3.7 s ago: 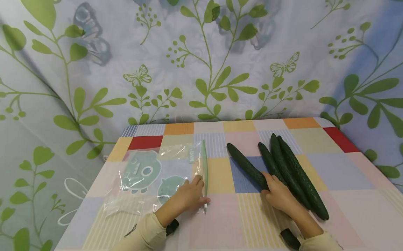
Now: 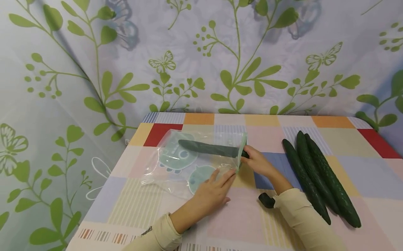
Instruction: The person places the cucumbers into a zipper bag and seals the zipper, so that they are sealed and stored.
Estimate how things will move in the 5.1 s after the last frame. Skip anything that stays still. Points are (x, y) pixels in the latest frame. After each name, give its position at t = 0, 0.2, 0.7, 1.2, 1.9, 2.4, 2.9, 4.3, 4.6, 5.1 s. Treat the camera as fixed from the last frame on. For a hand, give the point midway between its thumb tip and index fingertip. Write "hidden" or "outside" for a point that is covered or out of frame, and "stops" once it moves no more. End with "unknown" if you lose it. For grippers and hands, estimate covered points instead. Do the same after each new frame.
clear zipper bag with green print: (195, 162) (194, 164) (189, 168) stops
long dark green cucumber: (214, 149) (209, 146) (203, 149) (205, 153) (201, 150) stops
right hand: (240, 155) (234, 150) (229, 153) (237, 159) (234, 158) (240, 159) (239, 155) (255, 161) (262, 168) (289, 176)

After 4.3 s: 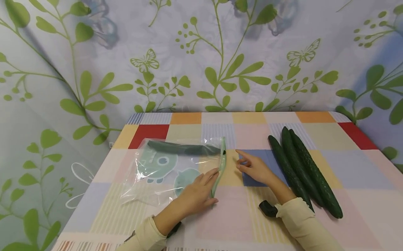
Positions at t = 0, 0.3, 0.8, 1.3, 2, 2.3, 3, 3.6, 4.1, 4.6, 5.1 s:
long dark green cucumber: (288, 172) (288, 172) (288, 172) (288, 172) (284, 167) (284, 169) (283, 166) (271, 154) (263, 160) (250, 165) (234, 165)
right hand: (240, 158) (248, 165) (273, 171) (294, 175) (290, 185) (288, 185) (293, 176) (292, 169) (285, 170) (275, 174) (260, 171)

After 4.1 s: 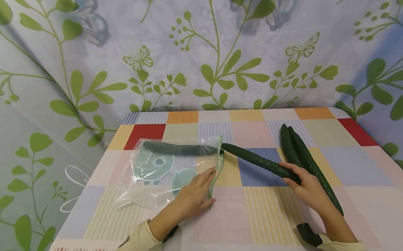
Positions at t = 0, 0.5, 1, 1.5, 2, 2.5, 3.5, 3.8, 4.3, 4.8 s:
long dark green cucumber: (261, 162) (249, 166) (234, 166) (220, 160) (200, 155) (184, 154) (172, 154) (172, 156) (172, 157) (174, 159)
left hand: (218, 187) (218, 186) (219, 186) (219, 185) (218, 182) (218, 179) (218, 177) (218, 178) stops
right hand: (285, 170) (274, 174) (258, 171) (246, 166) (225, 159) (214, 158) (189, 156) (189, 158) (192, 161) (204, 162)

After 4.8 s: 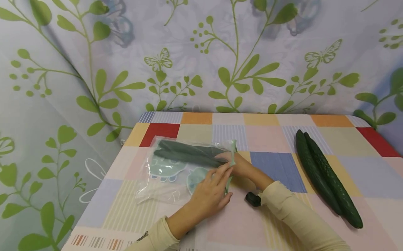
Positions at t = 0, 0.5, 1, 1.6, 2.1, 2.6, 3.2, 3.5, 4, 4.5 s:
long curved dark green cucumber: (313, 174) (313, 174) (313, 174) (313, 174) (313, 174) (319, 170) (317, 169) (315, 169) (313, 167) (310, 166)
left hand: (235, 181) (237, 183) (238, 188) (239, 199) (235, 200) (234, 199) (234, 195) (233, 194) stops
right hand: (220, 163) (237, 164) (256, 165) (291, 166) (311, 174) (321, 180) (319, 178) (317, 177) (324, 181) (324, 182)

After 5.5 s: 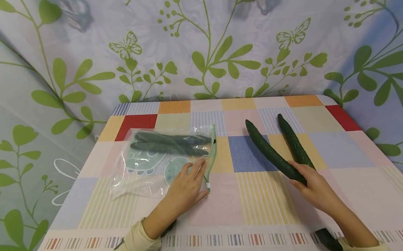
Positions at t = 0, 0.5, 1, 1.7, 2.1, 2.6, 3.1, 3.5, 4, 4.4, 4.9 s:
long curved dark green cucumber: (272, 155) (263, 162) (254, 169) (234, 168) (217, 165) (188, 158) (172, 156) (167, 157) (168, 157) stops
right hand: (293, 171) (288, 179) (282, 183) (261, 176) (243, 169) (217, 162) (197, 158) (192, 159) (194, 161) (202, 160) (214, 161)

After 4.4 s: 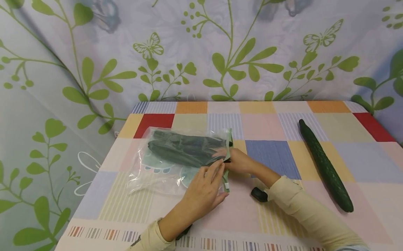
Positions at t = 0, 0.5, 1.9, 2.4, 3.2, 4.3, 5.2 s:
long bumpy dark green cucumber: (326, 165) (326, 165) (326, 165) (326, 165) (327, 165) (307, 173) (265, 183)
left hand: (230, 180) (231, 185) (227, 195) (226, 194) (226, 193) (222, 186) (221, 184)
right hand: (218, 162) (231, 164) (231, 166) (264, 174) (330, 173) (335, 192) (292, 195)

